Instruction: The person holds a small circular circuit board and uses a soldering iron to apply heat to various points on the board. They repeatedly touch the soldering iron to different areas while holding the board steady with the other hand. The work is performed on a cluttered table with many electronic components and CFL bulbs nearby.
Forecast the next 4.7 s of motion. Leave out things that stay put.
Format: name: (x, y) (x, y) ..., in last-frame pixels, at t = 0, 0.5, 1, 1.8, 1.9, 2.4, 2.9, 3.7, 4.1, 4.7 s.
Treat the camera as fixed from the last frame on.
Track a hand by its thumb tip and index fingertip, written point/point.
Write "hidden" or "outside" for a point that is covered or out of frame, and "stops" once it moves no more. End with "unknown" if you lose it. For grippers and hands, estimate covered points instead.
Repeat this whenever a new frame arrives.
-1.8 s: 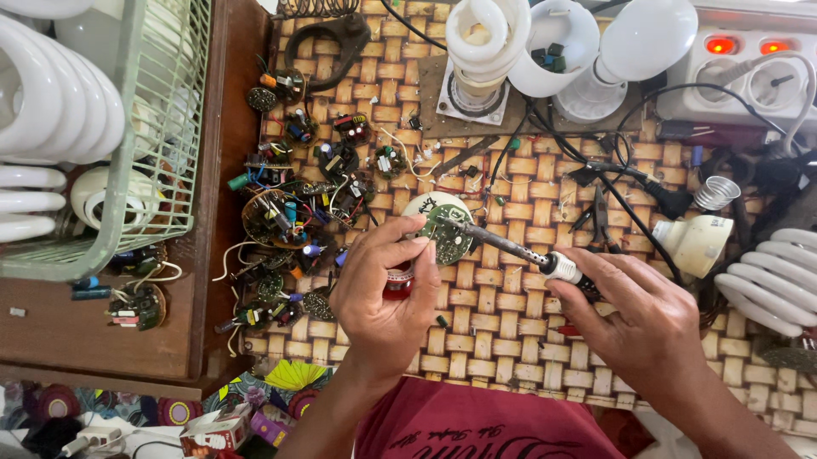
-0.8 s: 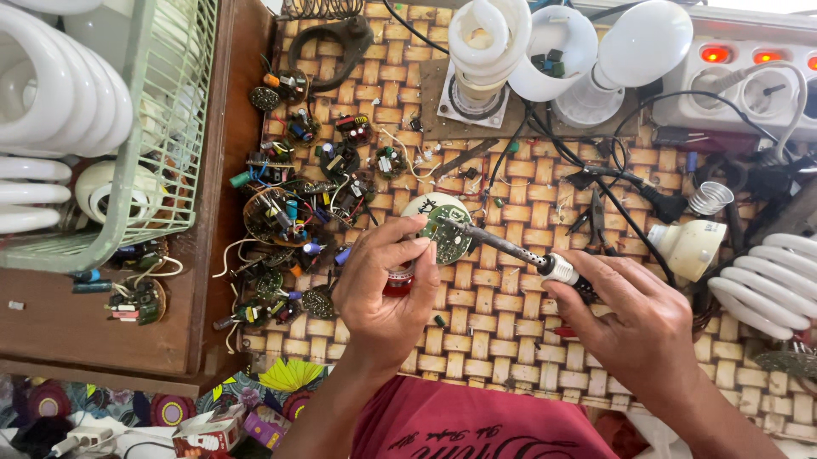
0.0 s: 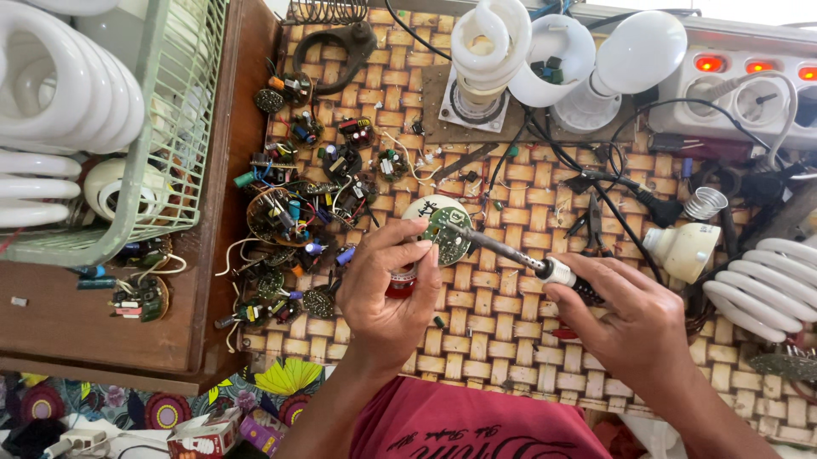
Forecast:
soldering iron with white collar: (543, 268) (550, 251) (481, 186) (483, 197) (482, 197) (482, 196) (570, 251) stops
red spool of solder wire: (402, 279) (398, 275) (410, 296) (404, 275) stops
left hand: (433, 251)/(425, 249) (435, 248)/(426, 246) (440, 260)/(430, 261) (434, 236)/(425, 234) (436, 239)/(428, 237) (436, 239)/(430, 233) (436, 235)/(431, 232) stops
right hand: (552, 286)/(561, 257) (552, 282)/(557, 257) (476, 219)/(481, 211) (472, 239)/(470, 218) (471, 240)/(467, 214) (471, 239)/(468, 215) (579, 267)/(587, 236) (580, 266)/(594, 237) stops

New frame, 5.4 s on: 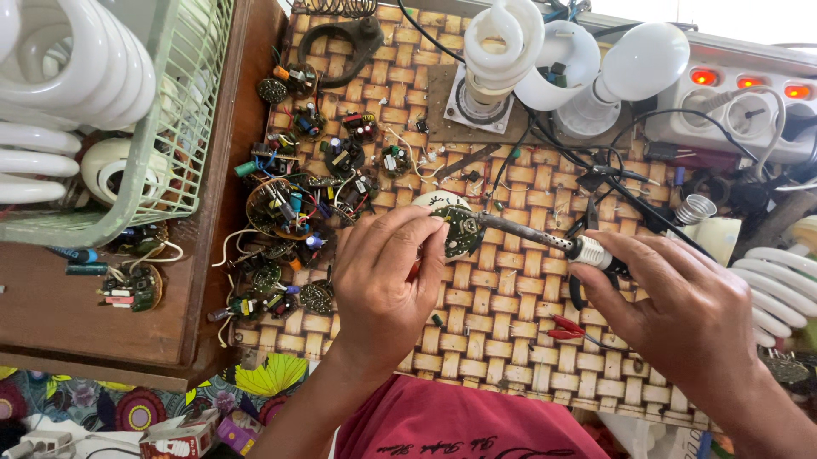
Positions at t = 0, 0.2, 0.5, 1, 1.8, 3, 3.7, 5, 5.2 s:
soldering iron with white collar: (574, 249) (574, 247) (575, 247) (574, 248) (574, 249) (524, 270) (574, 265) (560, 261) (560, 259)
red spool of solder wire: (414, 268) (414, 266) (414, 267) (413, 269) (424, 318) (439, 349) (387, 300) (403, 287) (403, 287)
left hand: (441, 225)/(439, 224) (443, 225)/(438, 222) (443, 225)/(438, 222) (442, 231)/(438, 228) (463, 291)/(448, 286) (489, 335)/(484, 325) (420, 262)/(409, 275) (431, 251)/(422, 261) (431, 251)/(423, 259)
right hand: (575, 263)/(599, 238) (575, 260)/(599, 236) (575, 262)/(598, 236) (576, 263)/(598, 237) (561, 286)/(566, 264) (501, 302)/(511, 316) (579, 282)/(588, 245) (565, 278)/(577, 245) (565, 277)/(577, 245)

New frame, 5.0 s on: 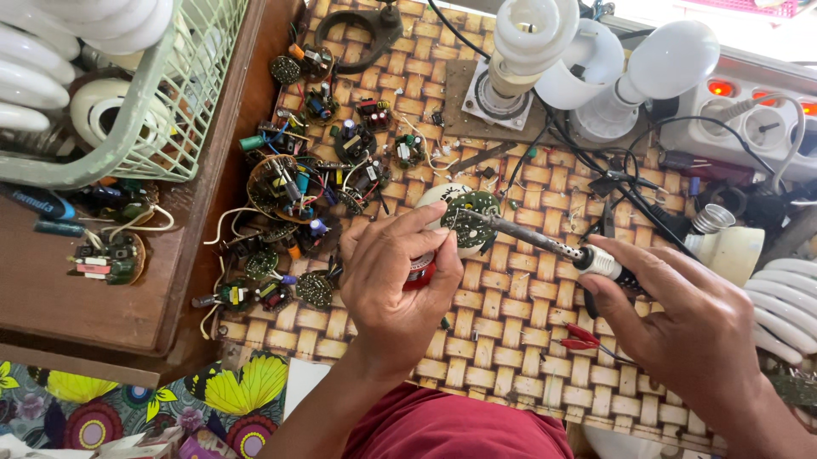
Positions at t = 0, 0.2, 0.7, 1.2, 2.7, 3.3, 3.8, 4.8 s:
right hand: (587, 275)/(601, 241) (587, 274)/(600, 241) (587, 274)/(597, 241) (587, 274)/(597, 243) (593, 276)/(608, 239) (595, 276)/(613, 241) stops

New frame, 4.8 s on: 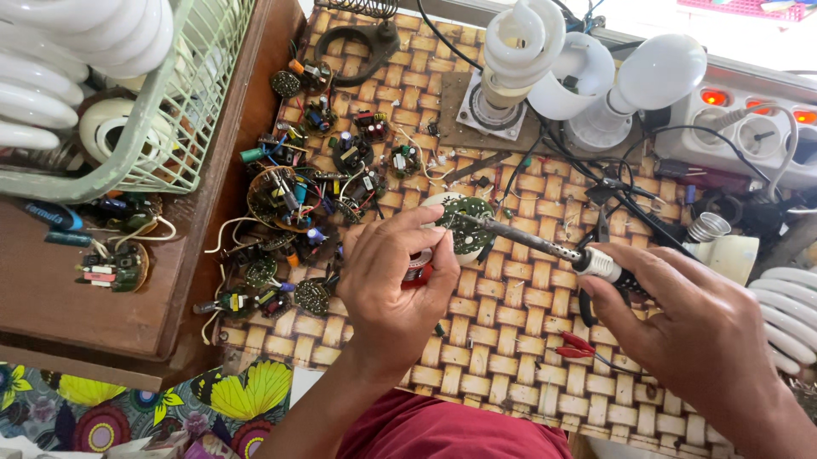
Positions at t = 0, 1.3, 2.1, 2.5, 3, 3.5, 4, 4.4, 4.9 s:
soldering iron with white collar: (581, 260) (579, 260) (579, 260) (579, 260) (590, 263) (533, 185) (535, 215) (522, 283) (532, 276)
red spool of solder wire: (417, 266) (420, 262) (417, 264) (415, 264) (401, 275) (408, 301) (418, 323) (452, 340) (439, 335)
left hand: (447, 234)/(440, 239) (449, 229)/(441, 235) (445, 230)/(435, 239) (443, 233)/(435, 238) (434, 243)/(426, 239) (444, 276)/(436, 270) (456, 295)/(447, 295) (499, 317)/(493, 316) (494, 320)/(493, 311)
right hand: (589, 279)/(608, 251) (586, 281)/(607, 249) (585, 281)/(605, 245) (588, 278)/(605, 243) (595, 289)/(615, 255) (511, 219)/(513, 207) (512, 254)/(508, 237) (507, 318)/(521, 331) (517, 307)/(523, 328)

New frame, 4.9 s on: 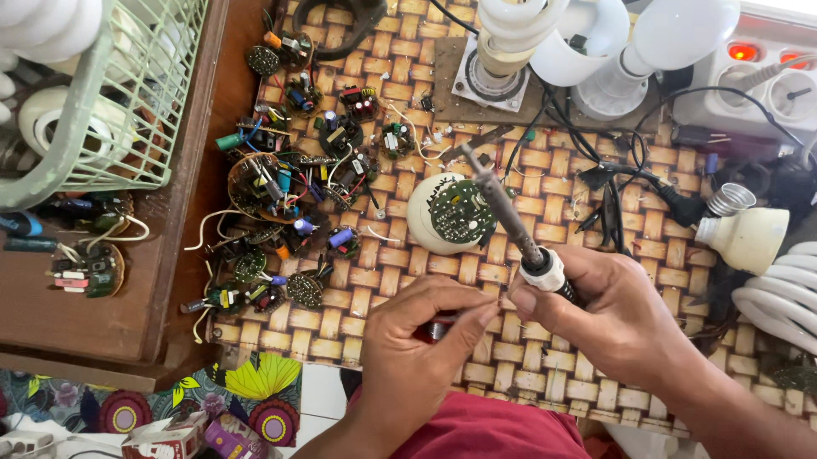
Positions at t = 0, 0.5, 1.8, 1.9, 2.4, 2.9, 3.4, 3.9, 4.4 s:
soldering iron with white collar: (536, 260) (623, 259) (605, 258) (607, 257) (611, 254) stops
red spool of solder wire: (435, 329) (421, 292) (417, 280) (417, 280) (416, 282) (416, 281) (416, 279) (414, 280) (409, 279)
left hand: (494, 311)/(493, 301) (453, 251)/(444, 260) (442, 239)/(435, 251) stops
right hand: (520, 294)/(527, 316) (628, 275)/(636, 235) (607, 276)/(621, 238) (609, 276)/(623, 235) (615, 278)/(629, 233) (618, 281)/(634, 232) (617, 275)/(632, 228) stops

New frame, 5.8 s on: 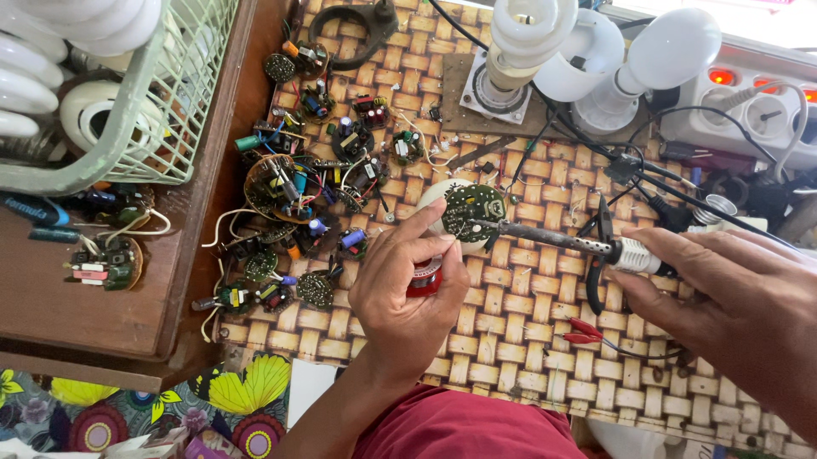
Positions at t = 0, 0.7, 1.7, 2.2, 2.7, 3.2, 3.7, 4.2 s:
soldering iron with white collar: (613, 251) (619, 255) (527, 191) (516, 167) (518, 164) (506, 157) stops
round green circuit board: (474, 213) (476, 211) (482, 215) (467, 213) (470, 209) (458, 204) stops
red spool of solder wire: (424, 275) (423, 277) (437, 287) (435, 309) (426, 289) (415, 269) (406, 261) (411, 263)
left hand: (455, 244)/(447, 246) (455, 243)/(448, 246) (465, 252)/(461, 250) (466, 273)/(461, 273) (457, 259)/(452, 253) (450, 241)/(444, 236) (439, 236)/(436, 230) (444, 238)/(441, 228)
right hand: (618, 277)/(632, 232) (630, 277)/(653, 233) (511, 232)/(506, 217) (503, 207)/(490, 195) (506, 204)/(491, 188) (493, 198)/(479, 193) (489, 204)/(475, 187) (493, 206)/(479, 188)

